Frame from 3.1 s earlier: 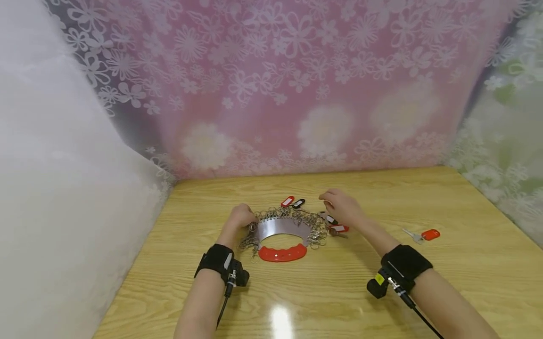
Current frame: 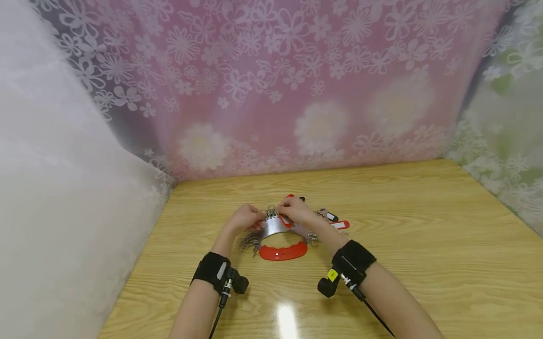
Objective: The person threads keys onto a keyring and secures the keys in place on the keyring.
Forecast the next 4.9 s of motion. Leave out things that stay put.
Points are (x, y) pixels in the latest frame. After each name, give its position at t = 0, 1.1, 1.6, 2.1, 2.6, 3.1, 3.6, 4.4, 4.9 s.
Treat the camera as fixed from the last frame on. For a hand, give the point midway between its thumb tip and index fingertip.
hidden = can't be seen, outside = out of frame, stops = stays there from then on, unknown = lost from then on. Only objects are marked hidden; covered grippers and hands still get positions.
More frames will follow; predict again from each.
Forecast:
silver key with red tag: (284, 220) (265, 224) stops
left hand: (269, 219) (267, 218) (266, 216) (265, 213) (264, 213) (262, 212) stops
right hand: (280, 211) (266, 212) (267, 211) (263, 210) stops

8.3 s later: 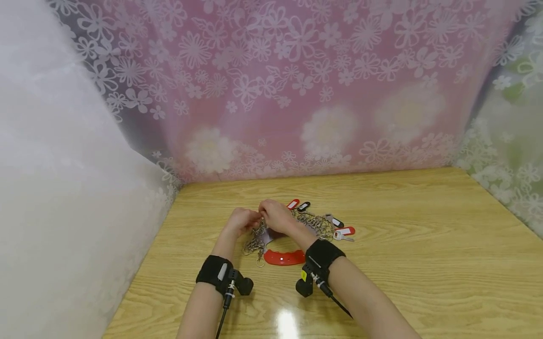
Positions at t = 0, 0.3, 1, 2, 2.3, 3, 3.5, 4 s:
silver key with red tag: (266, 230) (266, 229) (265, 228) (264, 229) (264, 228) (261, 227) (255, 228) (242, 231)
left hand: (266, 216) (265, 218) (265, 216) (263, 219) (263, 218) (261, 218) (257, 216) (249, 218)
right hand: (265, 213) (265, 211) (264, 213) (264, 212) (263, 213) (262, 213) (258, 213) (251, 220)

